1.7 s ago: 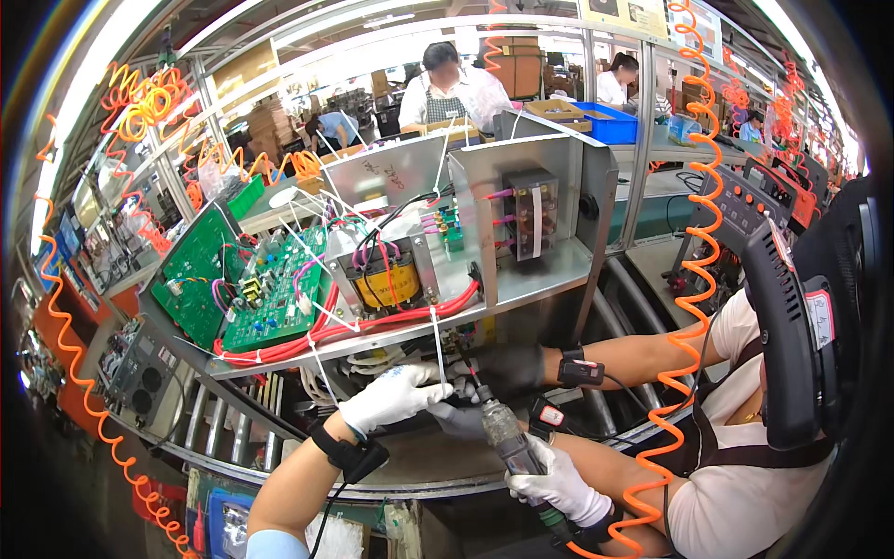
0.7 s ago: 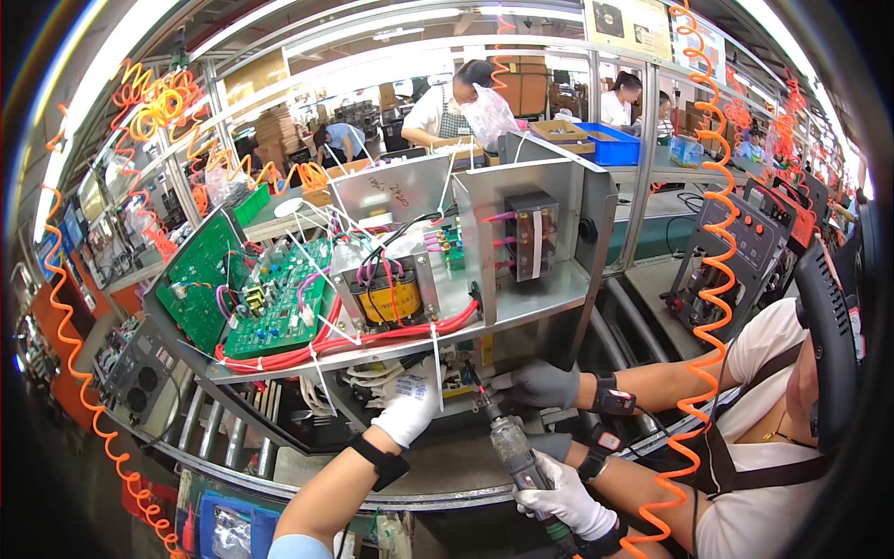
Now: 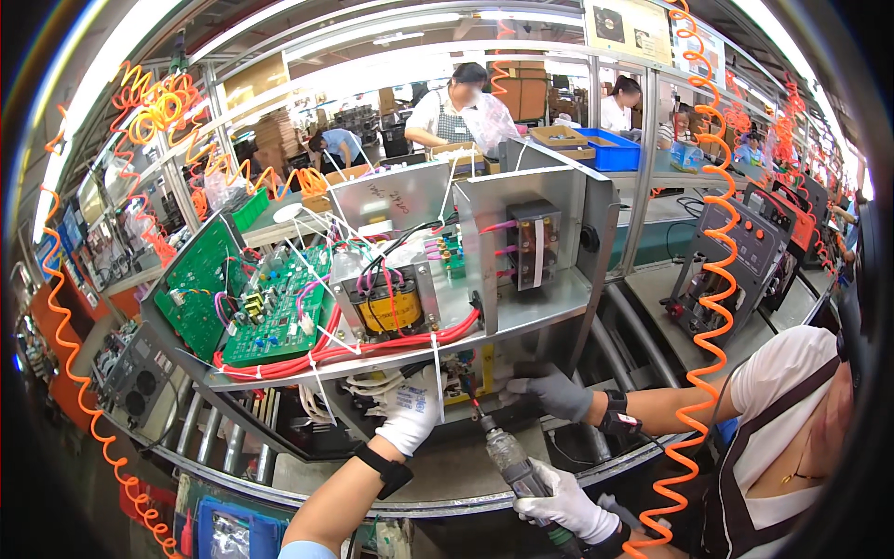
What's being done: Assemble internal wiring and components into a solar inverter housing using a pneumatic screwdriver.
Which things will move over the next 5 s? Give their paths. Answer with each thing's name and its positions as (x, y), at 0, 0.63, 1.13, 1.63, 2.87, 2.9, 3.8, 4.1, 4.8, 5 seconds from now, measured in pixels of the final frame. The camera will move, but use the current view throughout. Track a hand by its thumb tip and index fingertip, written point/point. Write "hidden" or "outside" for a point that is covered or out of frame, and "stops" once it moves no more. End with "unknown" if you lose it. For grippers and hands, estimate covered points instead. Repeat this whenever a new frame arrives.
grey pneumatic screwdriver: (518, 472) (512, 476) (505, 479) (501, 478) (528, 467) (527, 467) (494, 476) (493, 477) (489, 477) (486, 473)
left hand: (439, 379)/(436, 366) (439, 389)/(440, 373) (440, 383)/(437, 379) (438, 376)/(432, 375) (438, 387)/(436, 369) (438, 387)/(436, 370) (432, 386)/(434, 364) (451, 421)/(442, 406) (421, 376)/(424, 375) (425, 373)/(417, 365)
right hand: (515, 506)/(512, 472) (505, 507)/(506, 475) (497, 508)/(497, 474) (494, 507)/(495, 479) (536, 474)/(517, 468) (539, 471)/(518, 467) (496, 487)/(486, 468) (506, 482)/(488, 471) (487, 489)/(480, 462) (487, 488)/(480, 460)

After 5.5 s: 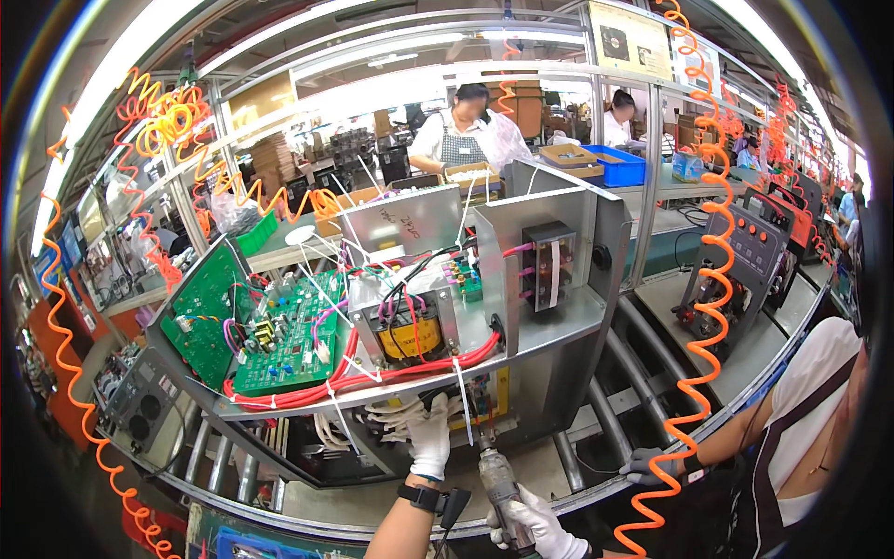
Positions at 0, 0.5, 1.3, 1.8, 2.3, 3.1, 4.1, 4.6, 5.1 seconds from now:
grey pneumatic screwdriver: (504, 495) (504, 496) (506, 493) (510, 493) (516, 506) outside outside outside outside
left hand: (440, 398)/(435, 391) (441, 399)/(434, 391) (442, 401)/(437, 397) (439, 400)/(429, 392) (441, 408)/(443, 405) (323, 412)/(315, 408) (370, 510)/(359, 475) (441, 437)/(444, 410) (476, 551)/(465, 519)
right hand: (504, 505)/(495, 496) (500, 505)/(493, 491) (504, 503)/(497, 489) (508, 499)/(499, 484) (510, 516)/(501, 493) outside outside outside (445, 440)/(448, 434)

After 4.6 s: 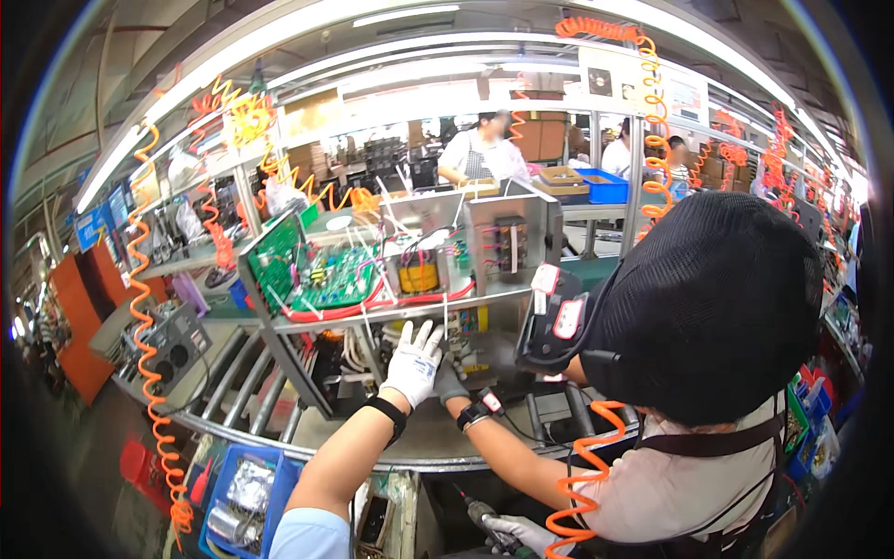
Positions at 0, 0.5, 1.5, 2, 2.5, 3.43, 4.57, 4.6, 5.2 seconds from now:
grey pneumatic screwdriver: (492, 525) (493, 511) hidden hidden hidden hidden hidden hidden (518, 517)
left hand: (432, 367)/(437, 348) (446, 465)/(442, 439) (454, 486)/(454, 476) (466, 483)/(467, 470) (456, 479)/(456, 466) (394, 376)/(381, 364) (408, 353)/(398, 338) (407, 352)/(400, 339) (379, 354)/(381, 344)
right hand: (487, 523)/(485, 533) (437, 384)/(440, 382) (440, 376)/(443, 375) (446, 375)/(451, 371) (447, 372)/(451, 370) (446, 368)/(447, 363) (442, 361)/(444, 356) (442, 358)/(444, 354) (447, 344)/(449, 339)

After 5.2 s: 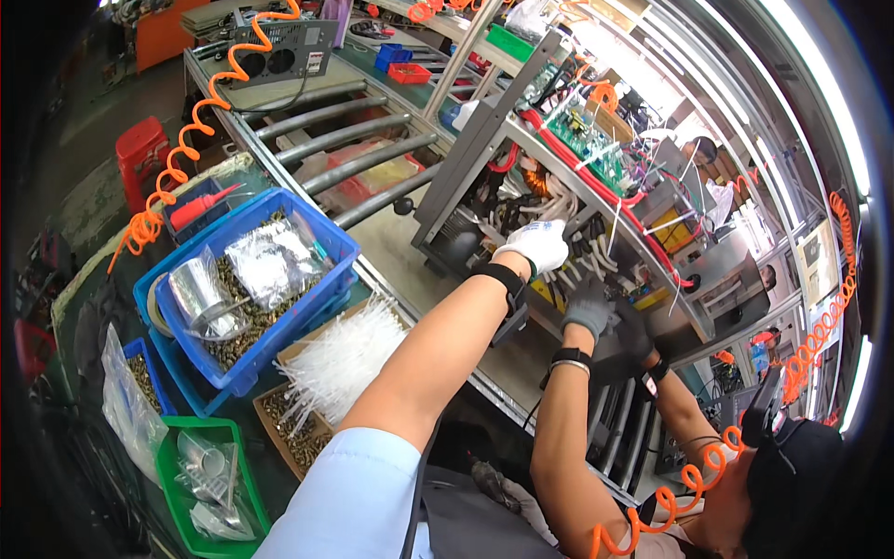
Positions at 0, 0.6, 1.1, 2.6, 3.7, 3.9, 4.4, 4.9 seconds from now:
grey pneumatic screwdriver: (489, 479) (483, 483) (467, 482) (474, 537) (506, 505) (502, 510) (514, 512) (522, 492)
left hand: (555, 245)/(555, 235) (566, 257)/(547, 227) (575, 258)/(566, 269) (230, 319)/(243, 316) (461, 348)/(468, 359) (458, 356)/(465, 368) (473, 354)/(479, 366) (501, 353)/(512, 362)
right hand: (583, 286)/(585, 283) (573, 287)/(579, 277) (558, 288)/(562, 278) (475, 479)/(460, 480) (490, 556)/(515, 480) outside/(502, 493) outside/(518, 499) (522, 532)/(521, 483)

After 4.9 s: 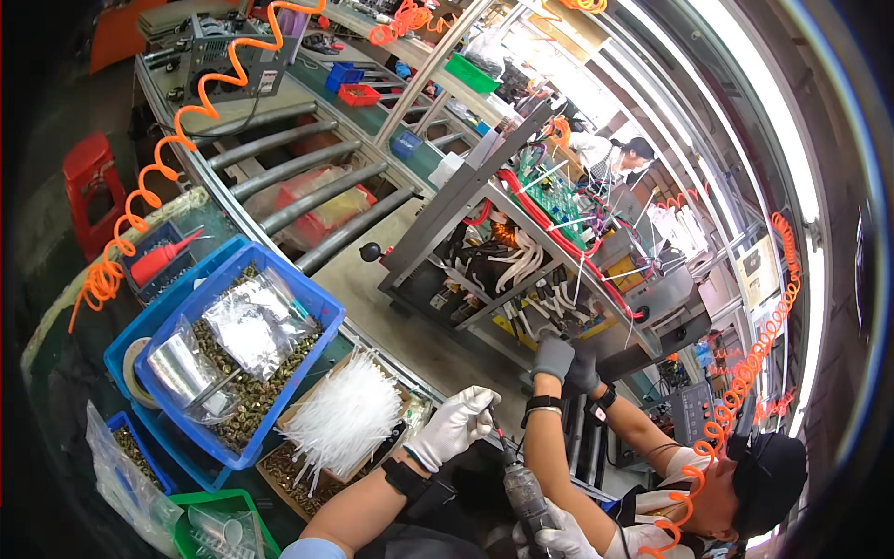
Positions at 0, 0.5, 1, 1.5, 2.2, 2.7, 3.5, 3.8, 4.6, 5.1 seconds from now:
grey pneumatic screwdriver: (528, 506) (514, 497) (545, 502) (560, 497) (560, 497) (554, 498) (541, 486) (539, 490) (524, 500) (512, 507)
left hand: (484, 393)/(493, 399) (478, 398)/(485, 404) (538, 370)/(545, 370) (513, 262)/(502, 261) (532, 261)/(534, 249) (526, 261)/(532, 259) (537, 276)/(535, 255) (498, 294)/(481, 278) (401, 439)/(423, 432) (521, 385)/(551, 374)
right hand: (541, 536)/(521, 499) (520, 522)/(509, 486) (528, 533)/(540, 495) (529, 545)/(547, 509) (560, 339)/(561, 331) (558, 337)/(562, 323) (551, 404)/(565, 375) (523, 525)/(535, 484) (512, 484)/(494, 466) (512, 539)/(500, 491)

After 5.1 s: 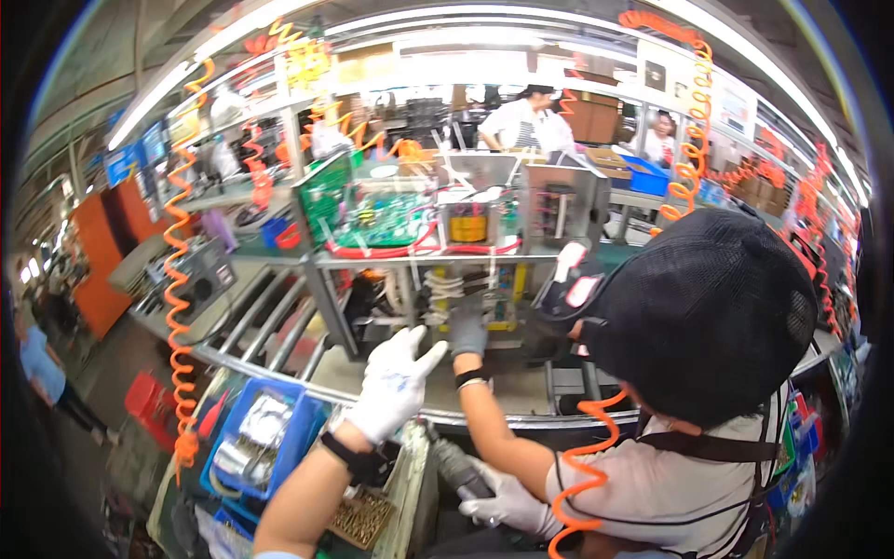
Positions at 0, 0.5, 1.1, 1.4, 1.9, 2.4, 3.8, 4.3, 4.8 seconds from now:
grey pneumatic screwdriver: (464, 478) (466, 474) (478, 476) (470, 468) (504, 445) (515, 409) (497, 393) stops
left hand: (415, 374)/(433, 352) (487, 298)/(495, 278) (382, 376)/(395, 384) (411, 369)/(425, 378) (443, 320)/(445, 320) (486, 328)/(486, 318) (488, 320)/(487, 313) (483, 330)/(487, 326) (482, 322)/(480, 317)
right hand: (463, 508)/(457, 467) (473, 517)/(476, 472) (476, 503)/(470, 462) (464, 502)/(460, 465) (499, 472)/(497, 450) (506, 416)/(510, 403) (482, 392)/(496, 379) stops

